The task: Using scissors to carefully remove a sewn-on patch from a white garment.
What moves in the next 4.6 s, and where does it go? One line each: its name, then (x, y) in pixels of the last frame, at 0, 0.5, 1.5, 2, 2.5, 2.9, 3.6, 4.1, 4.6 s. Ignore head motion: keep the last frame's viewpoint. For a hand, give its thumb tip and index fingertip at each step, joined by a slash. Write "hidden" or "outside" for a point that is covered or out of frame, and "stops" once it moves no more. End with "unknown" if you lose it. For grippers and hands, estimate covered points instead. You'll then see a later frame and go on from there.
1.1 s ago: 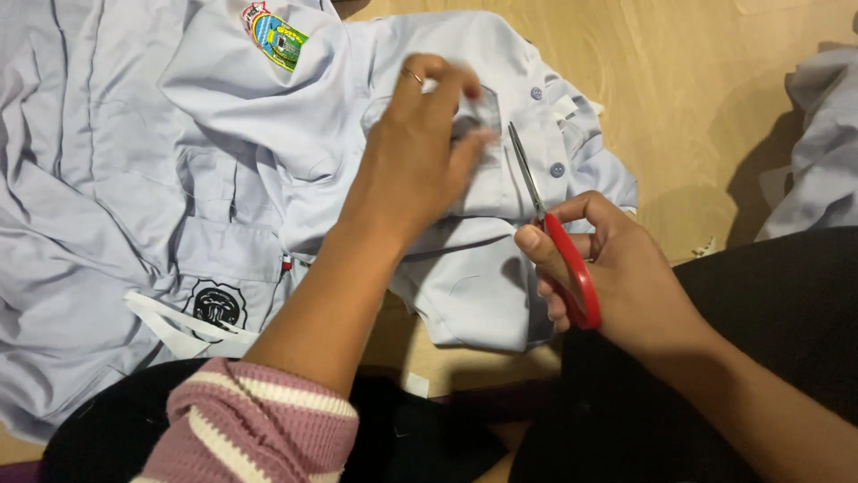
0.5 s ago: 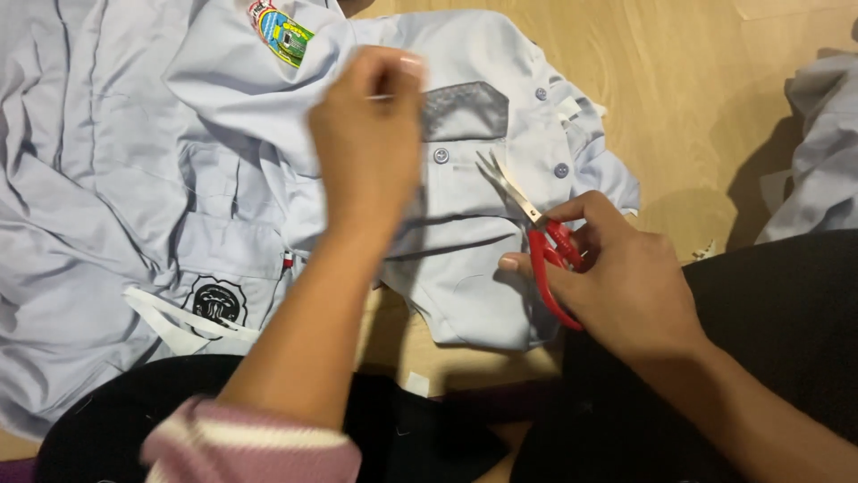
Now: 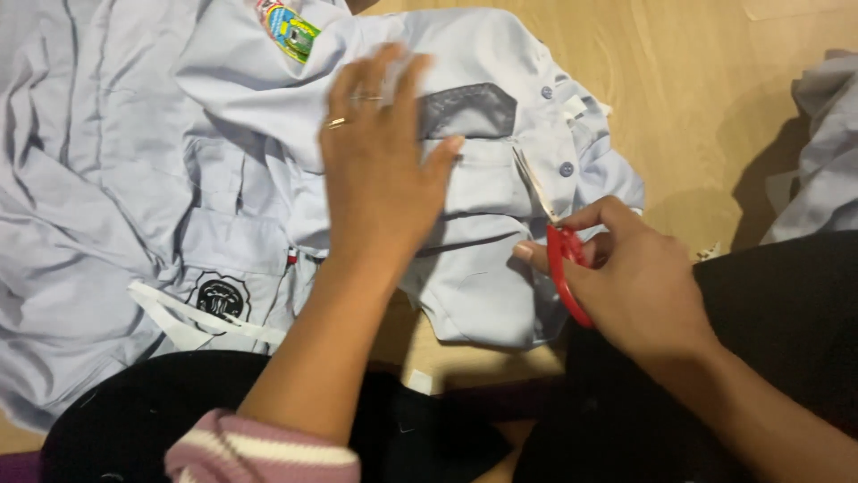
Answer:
red-handled scissors: (556, 229) (547, 222) (561, 201) (557, 209) (550, 145) (542, 155) (532, 164) stops
white shirt with DANO name patch: (472, 169) (472, 168) (463, 170) (456, 164) (427, 190) (422, 195) (424, 195) stops
left hand: (458, 143)/(426, 62) (434, 134)/(442, 125) (481, 193)/(453, 171) (450, 120)/(427, 136) (431, 141)/(368, 111) (428, 149)/(415, 121) (434, 144)/(420, 117) (436, 148)/(419, 117) (443, 154)/(432, 128)
right hand: (517, 252)/(565, 250) (516, 232)/(542, 245) (530, 229)/(569, 214) (517, 239)/(563, 222) (548, 197)/(552, 128) (550, 198)/(541, 146) (541, 211)/(538, 153) (533, 205)/(534, 143) (535, 199)/(532, 149)

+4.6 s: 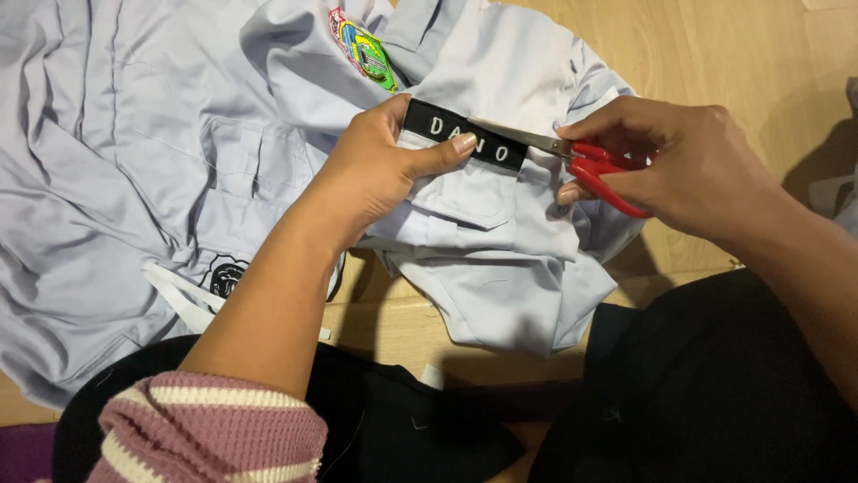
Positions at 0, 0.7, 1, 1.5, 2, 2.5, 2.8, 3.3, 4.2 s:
red-handled scissors: (567, 150) (578, 147) (623, 99) (602, 172) (615, 160) (707, 87) (681, 115) (688, 111) (677, 118)
white shirt with DANO name patch: (457, 192) (465, 193) (448, 156) (463, 204) (466, 206) (486, 151) (485, 156) (493, 158) (491, 159)
left hand: (475, 143)/(461, 114) (478, 145)/(461, 124) (383, 76)/(372, 82) (416, 183)/(395, 193) (373, 195)/(328, 200) (330, 129)/(268, 144) (314, 130)/(303, 137) (370, 119)/(332, 124) (389, 129)/(363, 153)
right hand: (567, 195)/(566, 141) (573, 180)/(567, 134) (577, 125)/(600, 113) (568, 223)/(588, 192) (579, 213)/(588, 190) (639, 123)/(674, 103) (628, 156)/(646, 132) (633, 154)/(653, 127) (624, 161)/(648, 131)

